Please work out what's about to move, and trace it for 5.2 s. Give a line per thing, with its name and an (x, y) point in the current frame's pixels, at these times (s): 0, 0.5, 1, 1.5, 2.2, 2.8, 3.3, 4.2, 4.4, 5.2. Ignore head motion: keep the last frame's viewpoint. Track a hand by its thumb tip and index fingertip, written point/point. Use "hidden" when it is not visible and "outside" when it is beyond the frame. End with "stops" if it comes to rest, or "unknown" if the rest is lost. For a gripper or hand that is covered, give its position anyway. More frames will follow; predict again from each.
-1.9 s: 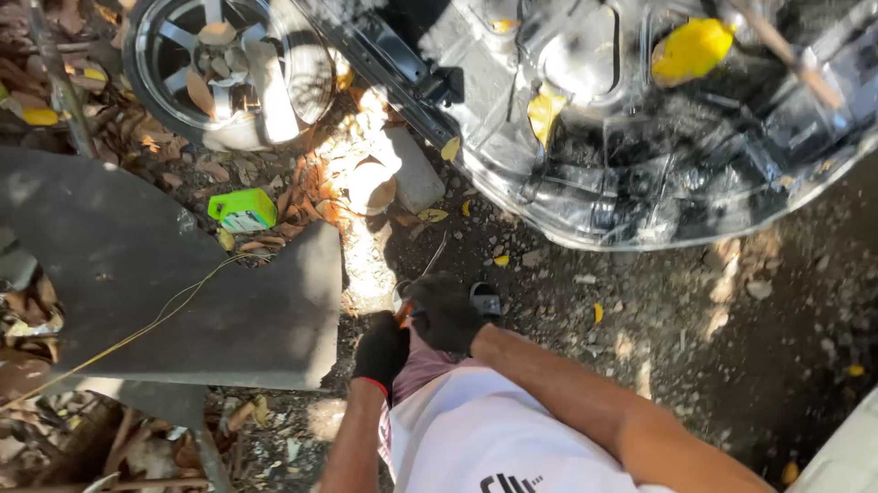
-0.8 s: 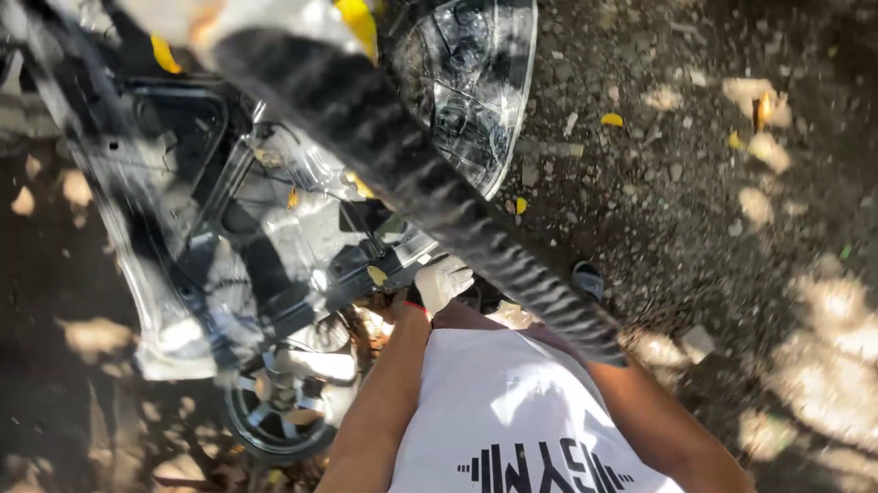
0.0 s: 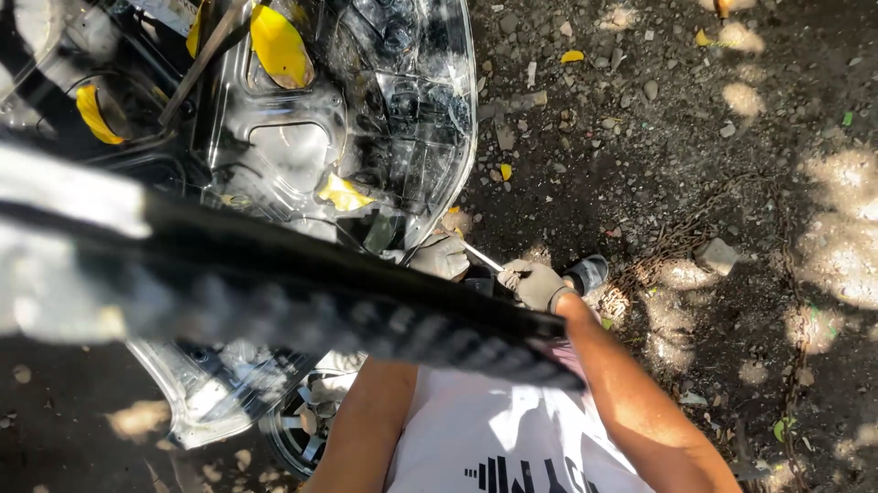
orange-handled screwdriver: (497, 268) (492, 261) (488, 270) (488, 261) (477, 273) (476, 287) (489, 270) (467, 287) (466, 286) (487, 275)
left hand: (431, 258)/(451, 258) (438, 245)/(454, 246) (441, 234)/(453, 237) (412, 227)/(449, 235) (434, 230)/(442, 232) (438, 232)/(445, 235) (436, 236)/(457, 234) (430, 231)/(442, 243) (430, 232)/(442, 244) (421, 234)/(454, 233)
right hand: (501, 278)/(497, 278) (499, 268)/(496, 270) (493, 278)/(491, 287) (491, 261)/(499, 282) (475, 278)/(483, 304) (477, 293)/(486, 299) (490, 276)/(500, 298) (465, 290)/(466, 299) (466, 291)/(471, 297) (484, 274)/(493, 301)

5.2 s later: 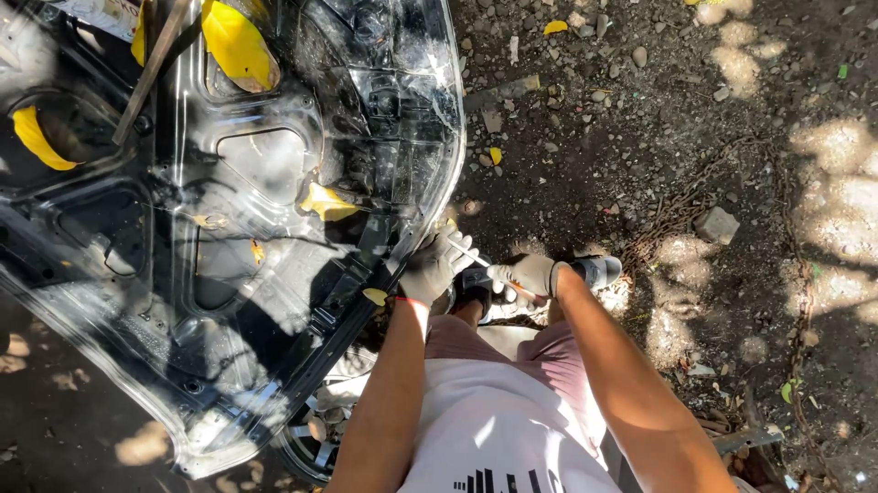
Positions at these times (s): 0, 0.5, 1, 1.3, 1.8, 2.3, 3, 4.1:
orange-handled screwdriver: (491, 268) (472, 280) (468, 287) (474, 282) (489, 271) (469, 280) (482, 273) (486, 263)
left hand: (419, 231)/(454, 225) (438, 248)/(456, 242) (429, 225)/(445, 231) (433, 226)/(446, 236) (438, 234)/(450, 227) (431, 227)/(439, 239) (433, 236)/(445, 232) (443, 233)/(454, 230)
right hand: (488, 269)/(500, 293) (473, 289)/(480, 308) (465, 291)/(459, 300) (470, 292)/(471, 305) (487, 276)/(494, 297) (469, 287)/(467, 292) (486, 282)/(485, 291) (493, 265)/(504, 279)

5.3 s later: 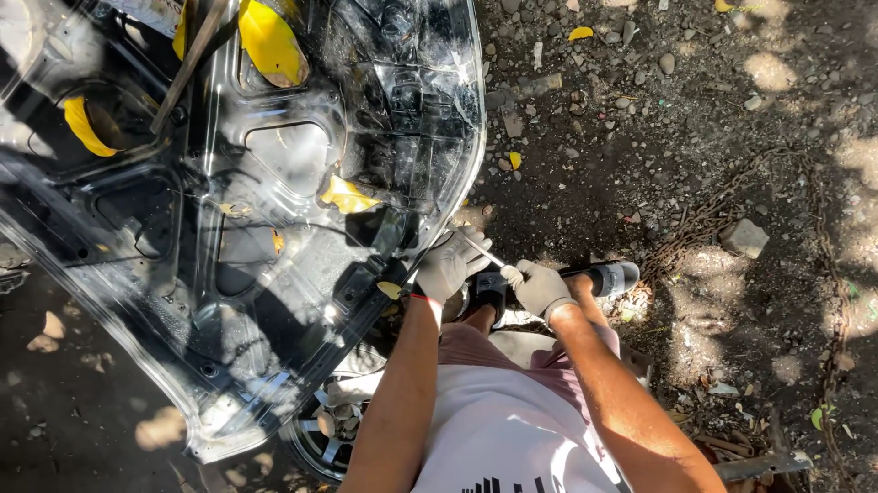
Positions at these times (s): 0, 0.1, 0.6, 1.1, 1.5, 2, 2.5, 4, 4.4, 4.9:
orange-handled screwdriver: (501, 263) (500, 264) (499, 261) (486, 261) (489, 266) (491, 263) (491, 260) (482, 260) (486, 269) (475, 275)
left hand: (457, 232)/(471, 230) (457, 233)/(472, 231) (453, 230)/(464, 227) (443, 226)/(459, 223) (448, 230)/(464, 226) (427, 225)/(458, 218) (424, 223)/(462, 217) (417, 220)/(457, 212) (448, 226)/(456, 227) (444, 221)/(449, 232)
right hand: (503, 267)/(517, 279) (502, 267)/(516, 277) (499, 262)/(511, 268) (484, 264)/(494, 270) (499, 276)/(501, 277) (496, 266)/(509, 278) (495, 265)/(502, 275) (487, 267)/(499, 277) (485, 270)/(493, 296) (475, 291)/(474, 305)

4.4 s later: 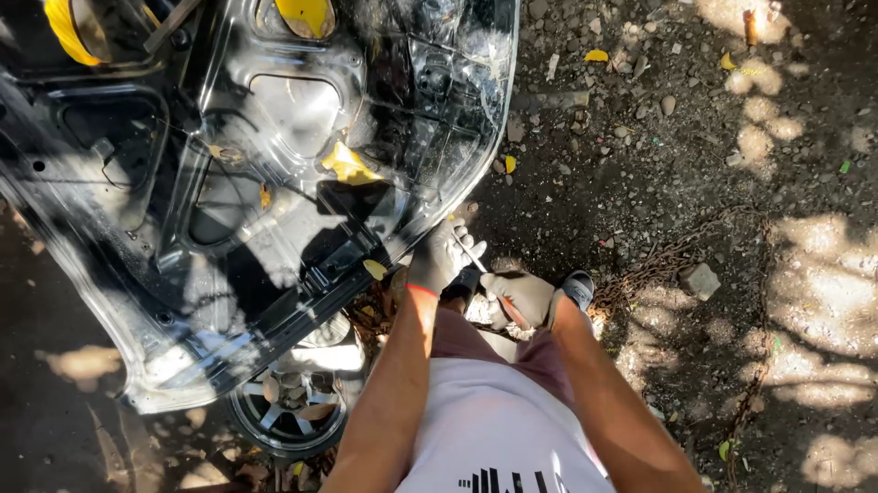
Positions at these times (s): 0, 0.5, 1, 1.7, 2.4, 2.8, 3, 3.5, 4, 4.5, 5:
right hand: (487, 276)/(489, 303) (472, 295)/(467, 307) (470, 292)/(471, 302) (502, 270)/(506, 298) (466, 287)/(462, 297) (483, 284)/(484, 308) (491, 278)/(493, 302) (467, 290)/(466, 301) (487, 280)/(493, 309) (483, 279)/(489, 307) (485, 280)/(485, 307)

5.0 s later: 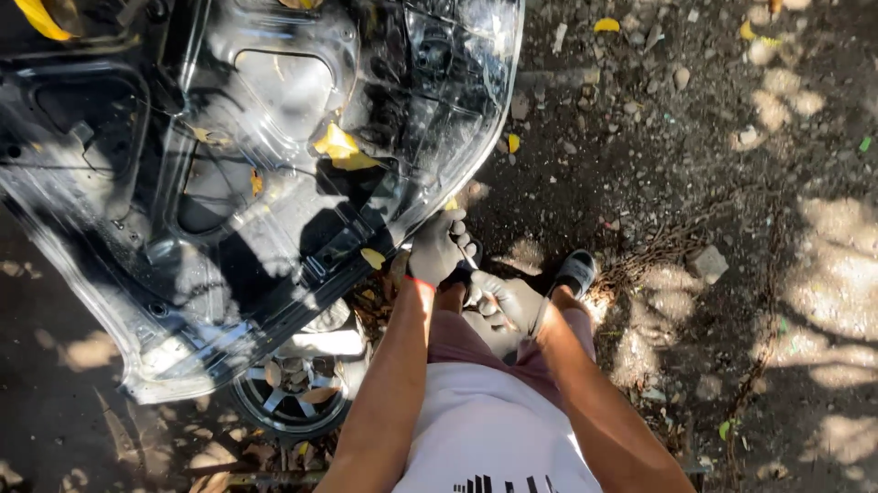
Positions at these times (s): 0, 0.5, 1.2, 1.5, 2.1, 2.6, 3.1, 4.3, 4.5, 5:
orange-handled screwdriver: (480, 274) (465, 278) (493, 268) (491, 264) (491, 258) (495, 255) (493, 259) (474, 259) (480, 256) (471, 263)
left hand: (450, 219)/(460, 221) (449, 219)/(454, 225) (461, 213)/(475, 212) (456, 215)/(471, 212) (450, 210)/(468, 206) (396, 209)/(446, 201) (405, 214)/(448, 204) (439, 226)/(453, 214) (436, 222)/(451, 216) (411, 220)/(428, 215)
right hand: (479, 276)/(478, 303) (461, 287)/(456, 302) (493, 272)/(490, 285) (491, 271)/(489, 269) (498, 273)/(502, 263) (485, 277)/(506, 269) (502, 295)/(490, 277) (477, 269)/(486, 272) (491, 277)/(491, 275) (480, 279)/(488, 278)

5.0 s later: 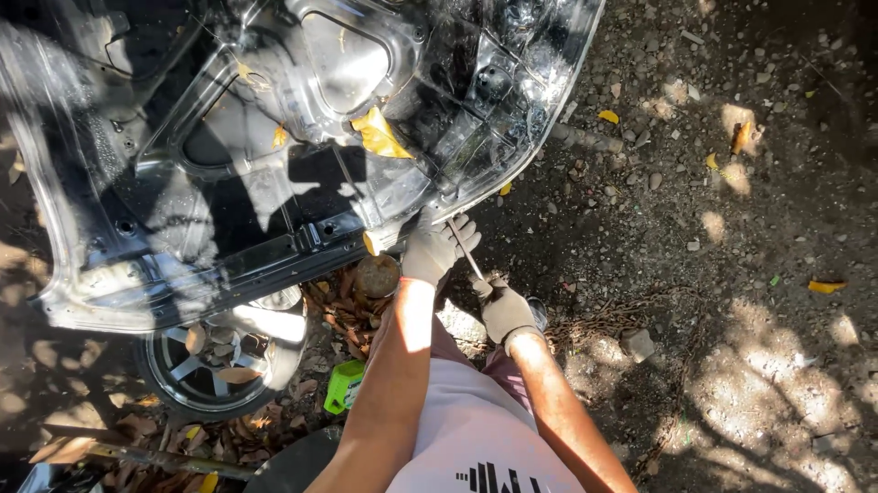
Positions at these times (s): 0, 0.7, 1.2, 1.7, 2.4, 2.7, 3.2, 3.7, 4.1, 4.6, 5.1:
orange-handled screwdriver: (476, 270) (479, 263) (481, 265) (487, 270) (474, 286) (477, 283) (476, 294) (492, 293) (492, 280) (485, 281) (517, 306)
left hand: (428, 214)/(440, 215) (422, 209)/(459, 219) (440, 222)/(467, 222) (454, 215)/(467, 224) (464, 218)/(483, 227) (472, 227)/(489, 235) (474, 250)/(491, 242) (475, 237)/(484, 243) (469, 228)/(479, 238) (470, 234)/(480, 241) (508, 263)/(518, 255)
right hand: (483, 286)/(487, 288) (497, 299)/(499, 303) (503, 315)/(502, 310) (491, 297)/(492, 294) (474, 292)/(473, 305) (477, 294)/(476, 310) (469, 303)/(464, 305) (493, 292)/(481, 303) (496, 279)/(495, 287) (484, 283)/(491, 300) (525, 320)/(523, 351)

